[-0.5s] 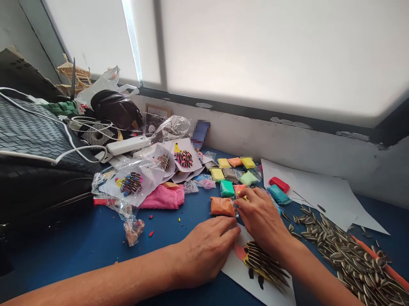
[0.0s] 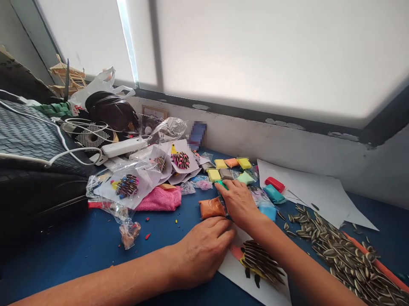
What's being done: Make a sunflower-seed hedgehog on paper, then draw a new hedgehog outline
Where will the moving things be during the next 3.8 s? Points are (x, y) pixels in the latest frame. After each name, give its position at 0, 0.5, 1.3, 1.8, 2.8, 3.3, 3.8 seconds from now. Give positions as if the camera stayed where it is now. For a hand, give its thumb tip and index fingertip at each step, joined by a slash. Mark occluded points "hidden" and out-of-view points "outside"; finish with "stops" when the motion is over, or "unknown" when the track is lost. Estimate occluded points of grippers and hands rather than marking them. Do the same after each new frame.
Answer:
green clay packet: (221, 186) (255, 207) (270, 237) (265, 243) (260, 245) (260, 248) (270, 251)
left hand: (227, 245)/(236, 244) (229, 240)/(240, 233) (263, 238)/(282, 229) (267, 267)/(279, 236) (255, 252)/(270, 243) (277, 255)/(269, 245) (274, 272)/(280, 236)
right hand: (215, 197)/(216, 186) (262, 212)/(255, 203) (286, 237)/(279, 270) (275, 243)/(275, 274) (268, 249)/(264, 263) (271, 252)/(275, 280) (282, 247)/(287, 283)

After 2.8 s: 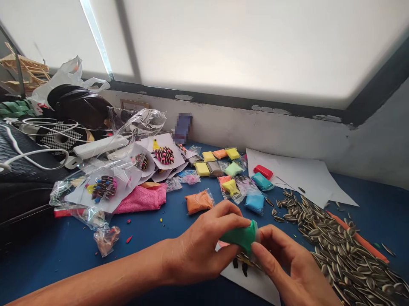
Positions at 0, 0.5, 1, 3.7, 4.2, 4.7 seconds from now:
green clay packet: (243, 235) (244, 238) (252, 241) (244, 228) (241, 224) (244, 229)
left hand: (239, 243)/(255, 232) (259, 244)/(254, 234) (258, 262)/(263, 224) (242, 255)/(236, 267) (249, 260)/(237, 278) (239, 249)/(229, 270)
right hand: (252, 239)/(249, 252) (255, 241)/(260, 268) (265, 236)/(271, 271) unknown

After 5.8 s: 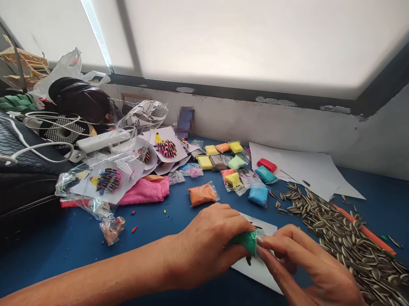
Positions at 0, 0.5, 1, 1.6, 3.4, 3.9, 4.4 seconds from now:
green clay packet: (247, 242) (248, 246) (245, 241) (244, 240) (226, 208) (227, 209) (220, 206)
small piece of green clay: hidden hidden hidden (270, 247) (271, 224) hidden hidden
left hand: (251, 249)/(252, 243) (247, 249)/(252, 248) (246, 247)/(254, 237) (245, 253)/(256, 250) (234, 218)/(236, 214) (237, 219)/(239, 215) (230, 217)/(231, 213)
right hand: (259, 253)/(254, 248) (251, 250)/(247, 260) (255, 248)/(246, 252) (288, 243)/(275, 244) (273, 230)/(268, 229) unknown

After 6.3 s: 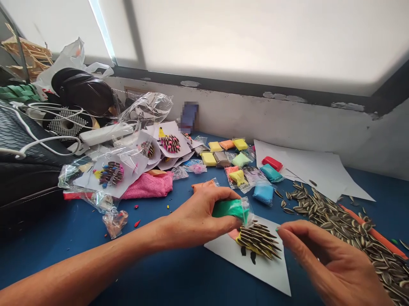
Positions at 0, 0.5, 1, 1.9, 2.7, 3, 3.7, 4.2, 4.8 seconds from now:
green clay packet: (231, 210) (231, 208) (232, 207) (232, 208) (232, 209) (232, 207) (237, 222) (239, 227) (242, 230)
small piece of green clay: (278, 228) hidden hidden (255, 226) (253, 225) (252, 224) (255, 224) hidden hidden
left hand: (242, 222)/(242, 215) (241, 219)/(241, 214) (240, 218)/(239, 214) (241, 219)/(239, 216) (241, 220)/(241, 216) (243, 217)/(241, 215) (259, 222)/(245, 226) (268, 221)/(251, 223) (268, 228)/(253, 229)
right hand: (278, 228)/(274, 237) (266, 229)/(260, 224) (262, 225)/(254, 219) (265, 227)/(259, 224) (260, 224)/(255, 219) (261, 223)/(258, 224) (263, 223)/(262, 225) (261, 228)/(258, 223) (260, 228)/(263, 220)

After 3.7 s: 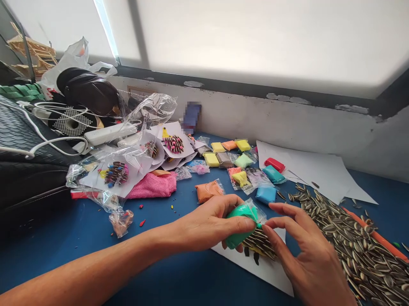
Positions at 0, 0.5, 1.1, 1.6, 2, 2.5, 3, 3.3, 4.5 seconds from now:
green clay packet: (242, 224) (245, 230) (247, 233) (246, 231) (241, 224) (219, 186) (219, 186) (220, 188) (246, 229)
small piece of green clay: (259, 226) hidden hidden hidden hidden (228, 210) hidden hidden hidden
left hand: (264, 225)/(250, 228) (274, 225)/(256, 226) (273, 231)/(258, 231) (266, 226)/(256, 222) (260, 223)/(246, 220) (242, 196)/(229, 188) (234, 196)/(227, 191) (234, 200)/(227, 194) (263, 253)/(256, 236)
right hand: (267, 225)/(265, 227) (265, 230)/(262, 225) (265, 230)/(267, 223) (271, 232)/(270, 230) (267, 225)/(265, 228) (257, 218)/(255, 226) (232, 207)/(227, 210) (245, 207)/(247, 215) (269, 242)/(264, 238)

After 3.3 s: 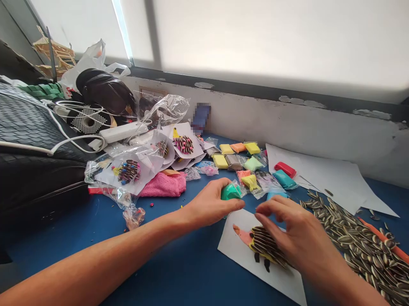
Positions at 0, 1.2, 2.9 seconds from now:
green clay packet: (231, 191) (259, 235) (258, 237)
left hand: (245, 204)/(238, 198) (278, 262)/(269, 243) (258, 250)/(268, 254)
right hand: (257, 212)/(258, 221) (284, 250)/(278, 246) unknown

